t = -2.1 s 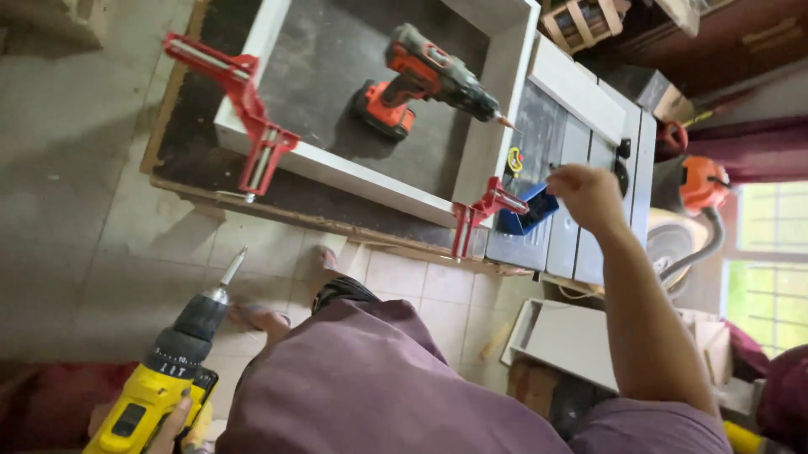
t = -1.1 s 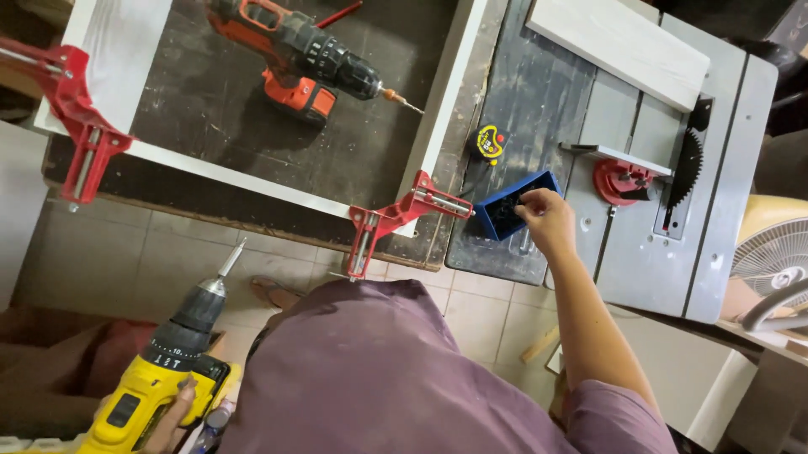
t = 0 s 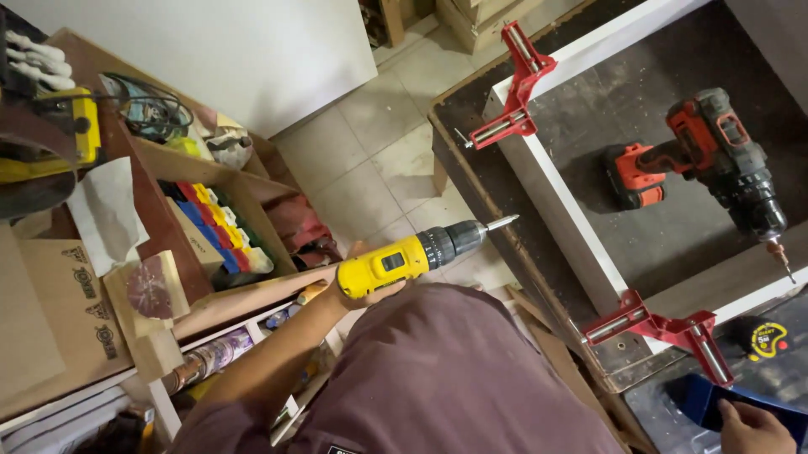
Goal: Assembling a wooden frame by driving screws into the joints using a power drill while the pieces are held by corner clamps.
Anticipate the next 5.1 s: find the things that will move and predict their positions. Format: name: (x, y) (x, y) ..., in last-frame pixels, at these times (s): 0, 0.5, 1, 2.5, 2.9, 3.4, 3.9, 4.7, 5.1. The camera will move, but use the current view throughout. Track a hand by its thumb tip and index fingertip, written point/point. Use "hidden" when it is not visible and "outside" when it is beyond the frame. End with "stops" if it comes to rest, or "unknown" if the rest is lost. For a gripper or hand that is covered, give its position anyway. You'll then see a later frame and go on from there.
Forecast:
yellow cordless drill: (401, 260) (404, 258) (365, 243) (328, 236) (352, 241) (392, 211) (398, 219) (423, 205) (430, 202)
black screw: hidden hidden hidden hidden (444, 195) (487, 164) (489, 165) (501, 134) (502, 131)
left hand: (361, 242)/(406, 252) (367, 244)/(397, 248) (373, 259)/(361, 256) (332, 244)/(337, 236) (357, 251)/(362, 243) (395, 225)/(399, 216) (393, 236)/(395, 225) (428, 222)/(428, 209) (434, 220)/(432, 207)
right hand: (722, 399)/(731, 406) (786, 415)/(786, 427) (500, 333)/(495, 335) (414, 176)/(411, 175) (433, 184)/(433, 185) (475, 158)/(476, 156) (475, 161)/(479, 156) (490, 124)/(481, 133) (491, 121)/(482, 129)

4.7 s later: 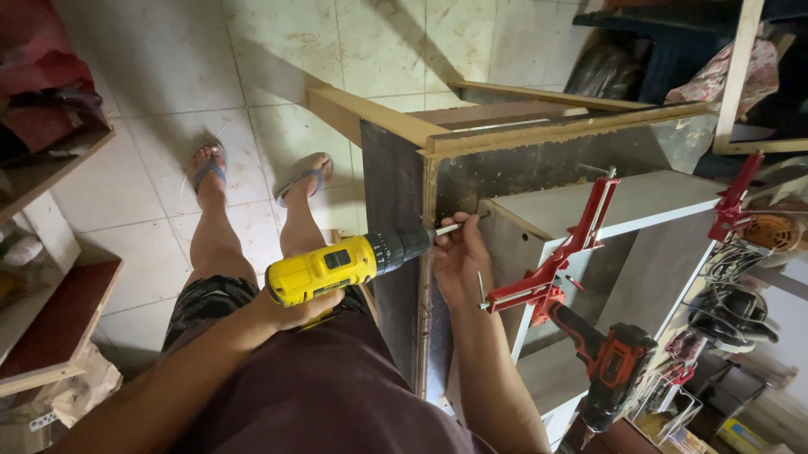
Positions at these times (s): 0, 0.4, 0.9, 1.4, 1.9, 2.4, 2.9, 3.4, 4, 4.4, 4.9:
yellow cordless drill: (343, 265) (353, 259) (351, 256) (352, 251) (351, 254) (342, 263) (335, 273) (338, 275) (339, 269) (342, 269) (351, 261)
left hand: (345, 297)/(350, 276) (350, 291)/(355, 270) (348, 290)/(351, 268) (350, 283)/(348, 277) (351, 277)/(352, 270) (346, 272)/(347, 261) (321, 278)/(323, 266) (320, 283)/(322, 268) (319, 279)/(320, 262) (319, 277)/(321, 258) (317, 279)/(318, 256)
right hand: (477, 218)/(459, 216) (479, 214)/(463, 214) (478, 215)/(467, 212) (536, 363)/(531, 354) (568, 232)/(555, 203) (561, 230)/(553, 200) stops

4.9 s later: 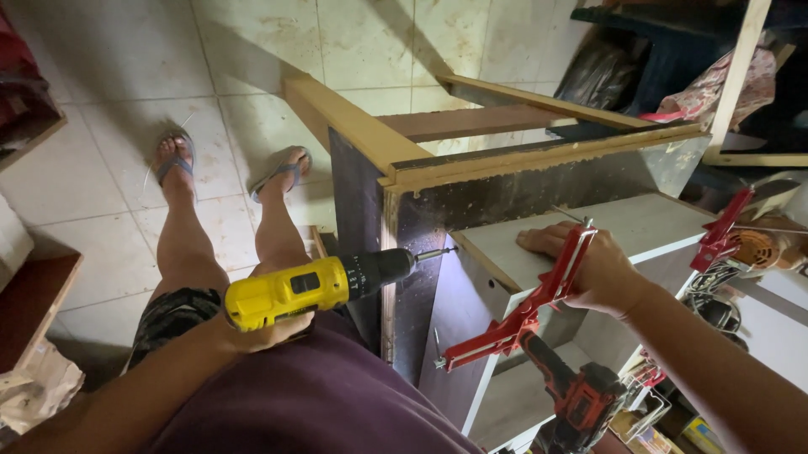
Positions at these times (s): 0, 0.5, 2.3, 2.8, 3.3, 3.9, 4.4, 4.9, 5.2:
yellow cordless drill: (313, 288) (316, 286) hidden hidden (154, 386) outside outside outside hidden
black screw: hidden hidden hidden hidden hidden hidden hidden (429, 448) (476, 309)
right hand: (531, 278)/(525, 245) (530, 278)/(525, 245) outside outside (433, 453)/outside outside outside (479, 445)/(452, 400) (463, 364)/(463, 322)

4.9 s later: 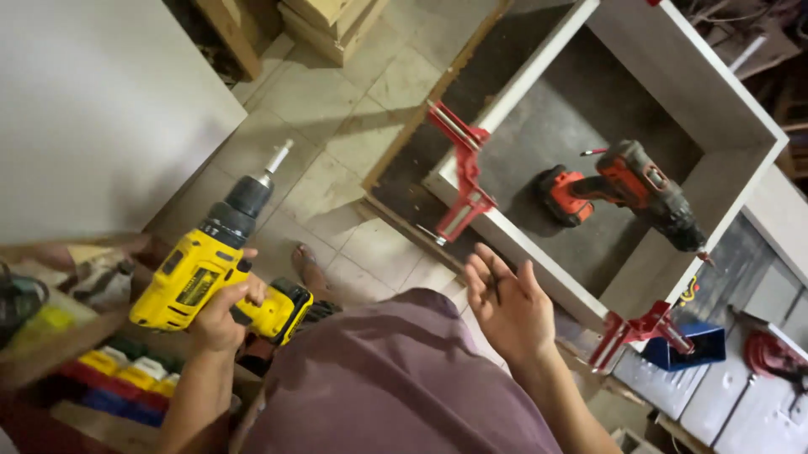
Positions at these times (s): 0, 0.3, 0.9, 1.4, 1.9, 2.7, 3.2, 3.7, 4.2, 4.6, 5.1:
yellow cordless drill: (208, 271) (104, 147) outside outside outside outside outside outside outside outside outside
black screw: (495, 285) (402, 191) (343, 34) hidden hidden hidden outside outside outside outside outside
left hand: (246, 284)/(255, 248) (146, 172)/(167, 145) outside outside outside outside outside outside outside outside outside
right hand: (529, 259)/(483, 247) (406, 209)/(398, 194) (348, 2)/(337, 1) outside (521, 31)/(526, 23) outside outside outside outside outside outside

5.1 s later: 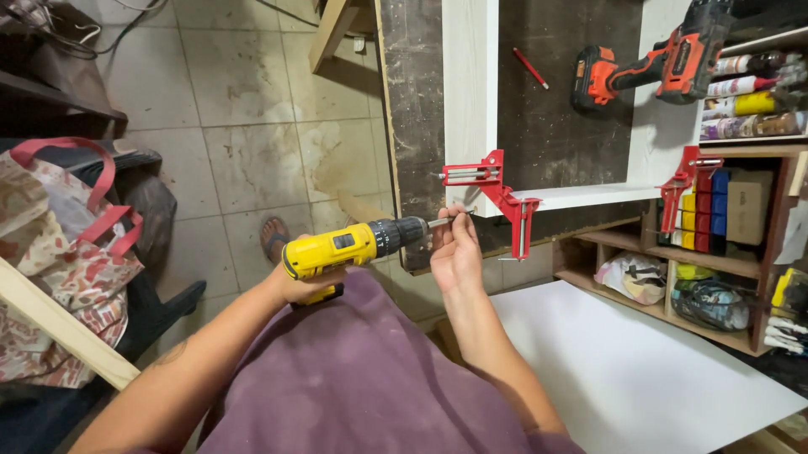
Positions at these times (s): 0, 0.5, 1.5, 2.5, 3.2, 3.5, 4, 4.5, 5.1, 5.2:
yellow cordless drill: (347, 247) (352, 245) (334, 231) (311, 228) (316, 234) (319, 232) (326, 232) (331, 232) (329, 221) (306, 234)
black screw: (460, 217) (461, 214) (452, 209) (437, 214) (438, 218) (438, 218) (443, 218) (445, 217) hidden hidden
left hand: (350, 272)/(347, 261) (358, 268)/(351, 267) (344, 268)/(333, 274) (325, 258)/(335, 247) (337, 266)/(335, 271) (341, 267)/(339, 271) (347, 268)/(344, 274) (352, 266)/(354, 268) (346, 265)/(346, 269) (323, 269)/(322, 271)
right hand: (463, 214)/(459, 209) (465, 210)/(462, 204) (534, 215)/(524, 186) (530, 208)/(519, 212) (513, 195)/(512, 207) (513, 194)/(514, 207) (512, 194)/(514, 207) (515, 193)/(518, 207) (524, 191)/(523, 202) (541, 194)/(534, 189)

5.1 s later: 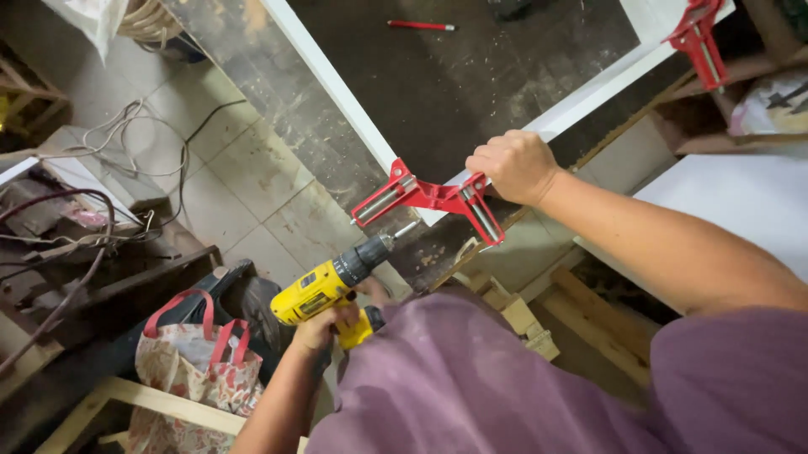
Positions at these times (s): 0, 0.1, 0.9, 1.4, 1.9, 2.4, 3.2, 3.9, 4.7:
yellow cordless drill: (323, 289) (316, 307) (266, 355) (273, 364) (270, 395) (262, 412) (301, 330) (317, 314) (319, 308)
black screw: hidden hidden hidden (445, 263) (394, 312) (372, 342) (406, 245) (415, 220) (417, 219)
left hand: (356, 319)/(361, 320) (345, 328)/(347, 329) (297, 374)/(305, 341) (298, 383)/(297, 367) (293, 407)/(290, 407) (287, 420)/(282, 423) (327, 360)/(329, 373) (347, 341)/(353, 354) (345, 332)/(345, 347)
right hand: (475, 164)/(484, 173) (486, 162)/(475, 162) (490, 199)/(486, 192) (452, 278)/(448, 262) (401, 302)/(400, 296) (364, 349)/(357, 343) (401, 245)/(397, 242) (408, 216)/(402, 217) (460, 245)/(481, 247)

